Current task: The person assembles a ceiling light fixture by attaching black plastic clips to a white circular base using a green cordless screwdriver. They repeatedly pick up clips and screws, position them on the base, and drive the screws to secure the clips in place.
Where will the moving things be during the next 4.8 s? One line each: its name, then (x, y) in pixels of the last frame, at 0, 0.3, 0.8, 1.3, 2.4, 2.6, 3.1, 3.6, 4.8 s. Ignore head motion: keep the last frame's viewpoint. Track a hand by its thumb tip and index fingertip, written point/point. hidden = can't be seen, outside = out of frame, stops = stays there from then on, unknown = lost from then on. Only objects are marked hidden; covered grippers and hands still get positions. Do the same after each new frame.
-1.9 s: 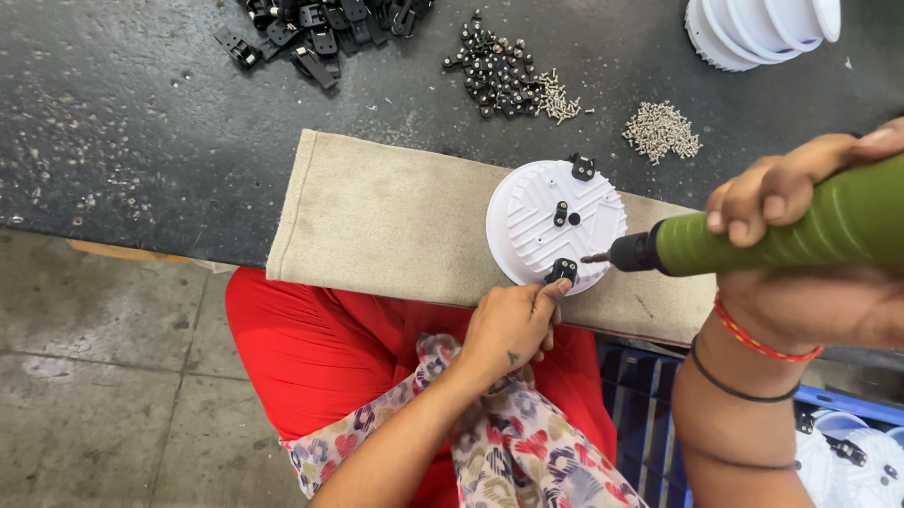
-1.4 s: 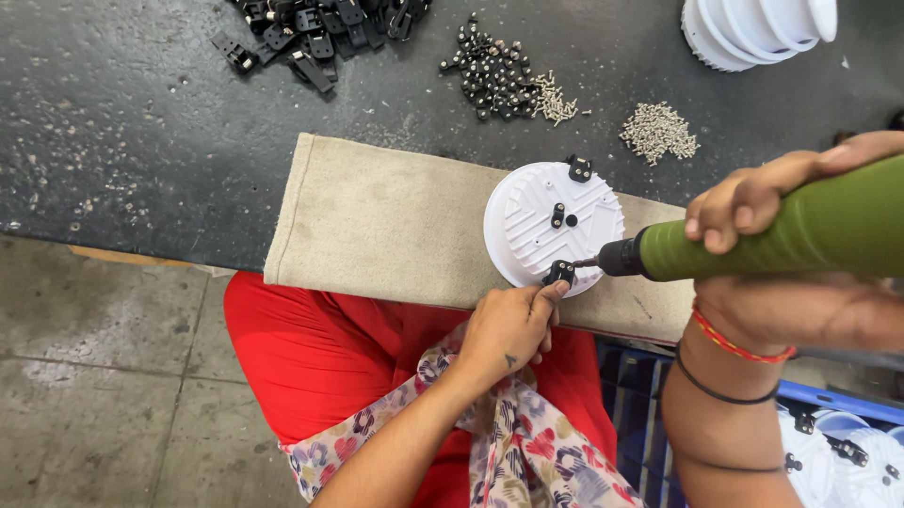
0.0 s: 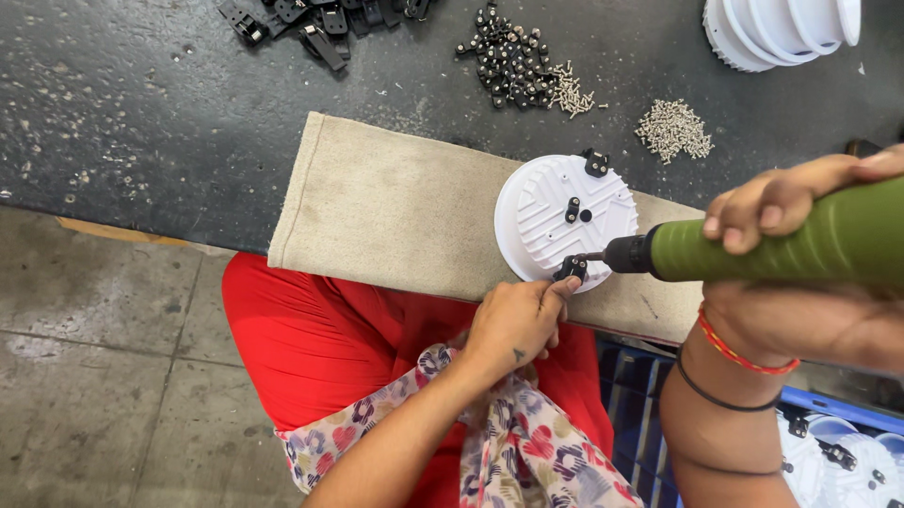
green electric screwdriver: (770, 243) (767, 247) (762, 223) (811, 244) (841, 267) (843, 266) (839, 261) (836, 264) (868, 278)
white round light base: (566, 223) (566, 223) (566, 223) (566, 223) (561, 227) (562, 228) (561, 230) (546, 222) (544, 222)
left hand: (572, 279)/(557, 327) (573, 278)/(558, 328) (572, 278)/(556, 325) (571, 295)/(528, 297) (580, 281)/(566, 286) (585, 290)/(573, 288) (570, 299)/(568, 287) (562, 267)/(561, 268) (668, 58)/(674, 56)
right hand: outside/(828, 209) outside/(832, 215) outside/(817, 157) outside/(901, 200) outside outside/(898, 225) outside/(901, 219) outside/(900, 223) outside

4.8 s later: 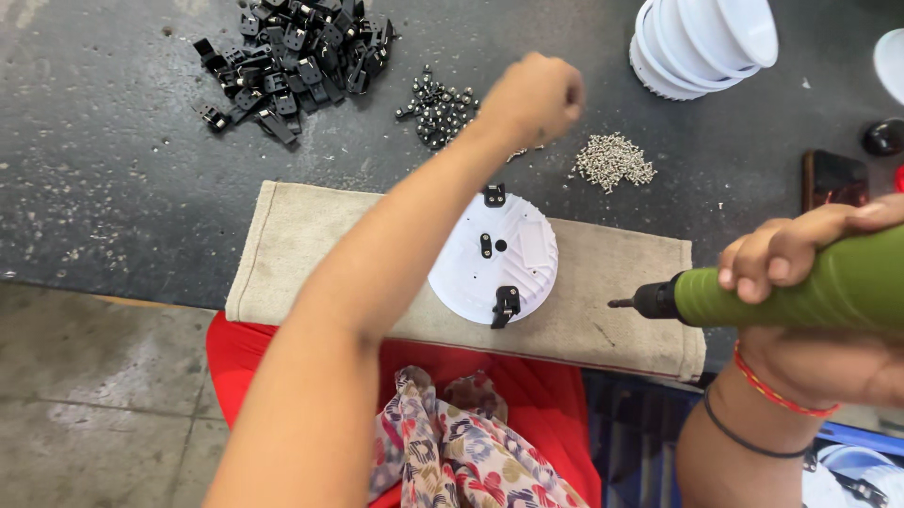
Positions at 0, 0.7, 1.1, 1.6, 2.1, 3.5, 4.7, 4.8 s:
green electric screwdriver: (784, 288) (795, 271) (775, 286) (732, 288) (712, 285) (645, 285) (675, 224) (668, 224)
left hand: (580, 101)/(587, 98) (559, 143)/(558, 148) (560, 147)/(554, 140) (501, 300)/(502, 289) (499, 313)/(508, 297) (532, 319)/(491, 224) (518, 318)/(477, 305) (512, 320)/(478, 303)
right hand: outside/(841, 248) outside/(803, 239) outside/(811, 252) (893, 368)/(761, 257) (877, 381)/(755, 249) (703, 285)/(702, 238) (839, 288)/(675, 202) (831, 274)/(676, 194)

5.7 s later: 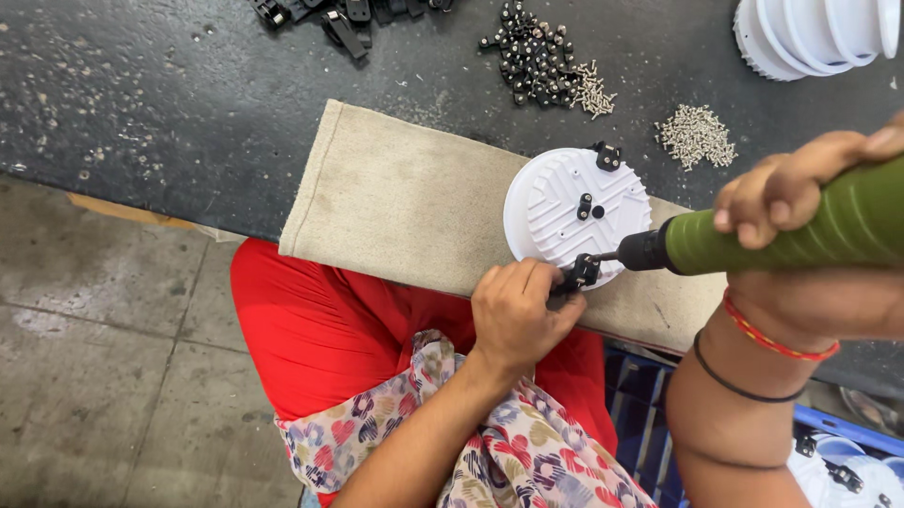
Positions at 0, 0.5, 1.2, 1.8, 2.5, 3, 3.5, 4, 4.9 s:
green electric screwdriver: (770, 233) (750, 252) (821, 232) (836, 229) (827, 254) (809, 263) (801, 272) (799, 248) (790, 264)
left hand: (575, 291)/(555, 281) (578, 294)/(559, 286) (576, 293)/(554, 287) (574, 289)/(557, 276) (590, 294)/(557, 299) (587, 300)/(548, 302) (588, 301)/(548, 299) (588, 298)/(552, 291) (579, 297)/(561, 285)
right hand: outside/(849, 173) outside/(829, 199) outside/(837, 196) outside/(867, 173) outside/(891, 217) outside/(885, 219) outside/(876, 226) outside/(853, 187) outside/(865, 198)

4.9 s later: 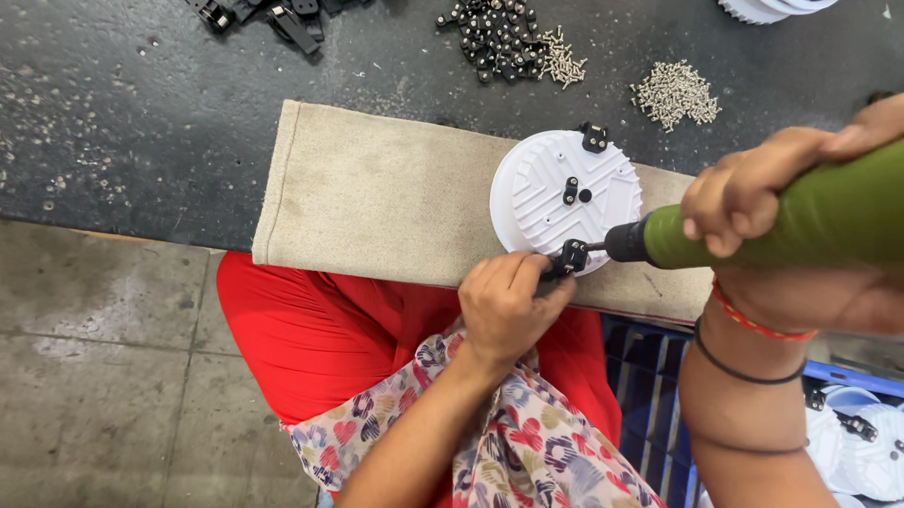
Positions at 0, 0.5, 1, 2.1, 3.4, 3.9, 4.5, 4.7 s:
green electric screwdriver: (766, 223) (785, 203) (800, 225) (750, 225) (736, 240) (778, 231) outside outside
left hand: (565, 275)/(545, 265) (572, 280)/(559, 272) (576, 260)/(581, 305) (576, 266)/(574, 305) (581, 274)/(583, 311) (573, 273)/(573, 307) (557, 271)/(556, 305) (558, 270)/(557, 304)
right hand: outside/(839, 144) outside/(824, 174) outside/(850, 214) (883, 227)/(822, 235) (855, 296)/(859, 291) outside/(887, 215) outside/(899, 198) outside/(888, 188)

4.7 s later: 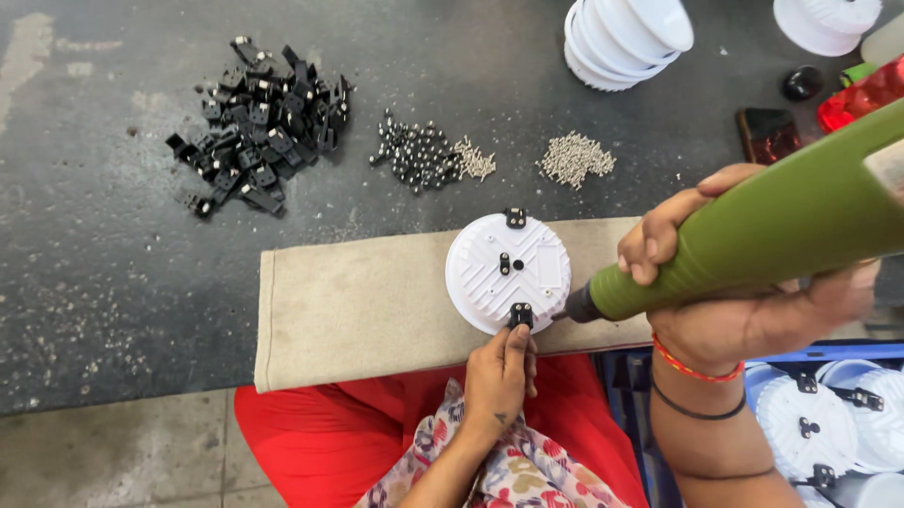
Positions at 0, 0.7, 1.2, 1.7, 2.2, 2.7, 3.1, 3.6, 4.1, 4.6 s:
green electric screwdriver: (749, 230) (658, 260) (640, 263) (608, 231) (633, 247) (641, 182) (649, 123) stops
right hand: (874, 279)/(707, 213) (835, 296)/(694, 216) (821, 312)/(697, 215) (771, 241)/(646, 185) (623, 253)/(636, 209) (533, 319)/(522, 308) (530, 329)/(524, 305) (551, 171)/(545, 169) (534, 160)/(528, 148) (535, 163)/(533, 154)

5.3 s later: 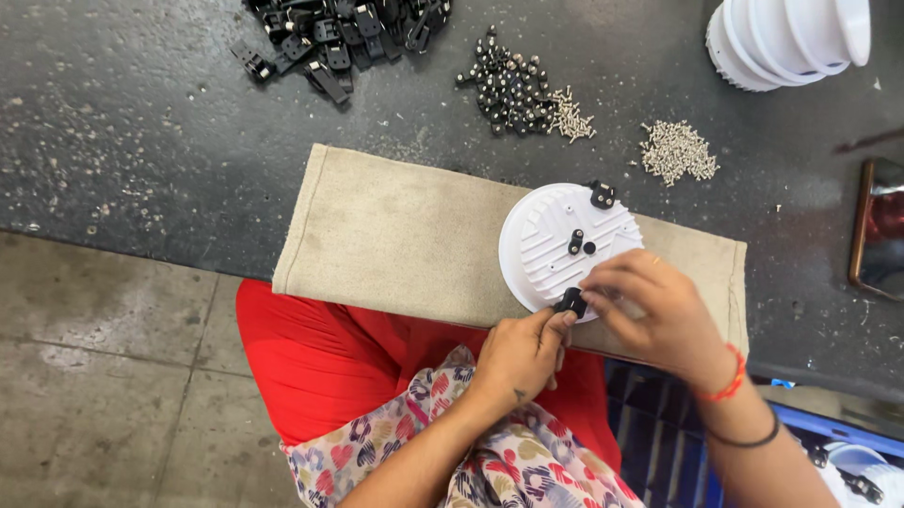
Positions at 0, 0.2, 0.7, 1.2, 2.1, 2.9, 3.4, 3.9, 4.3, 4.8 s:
green electric screwdriver: outside outside outside outside (826, 227) (724, 308) (711, 307) (713, 316) (708, 301) (693, 306)
right hand: (598, 299)/(597, 283) (585, 300)/(587, 285) (593, 323)/(582, 298) (809, 269)/(823, 218) (850, 201)/(853, 147) (784, 314)/(799, 276) (790, 311)/(802, 276) (786, 334)/(819, 286) (781, 299)/(800, 263) (755, 313)/(788, 271)

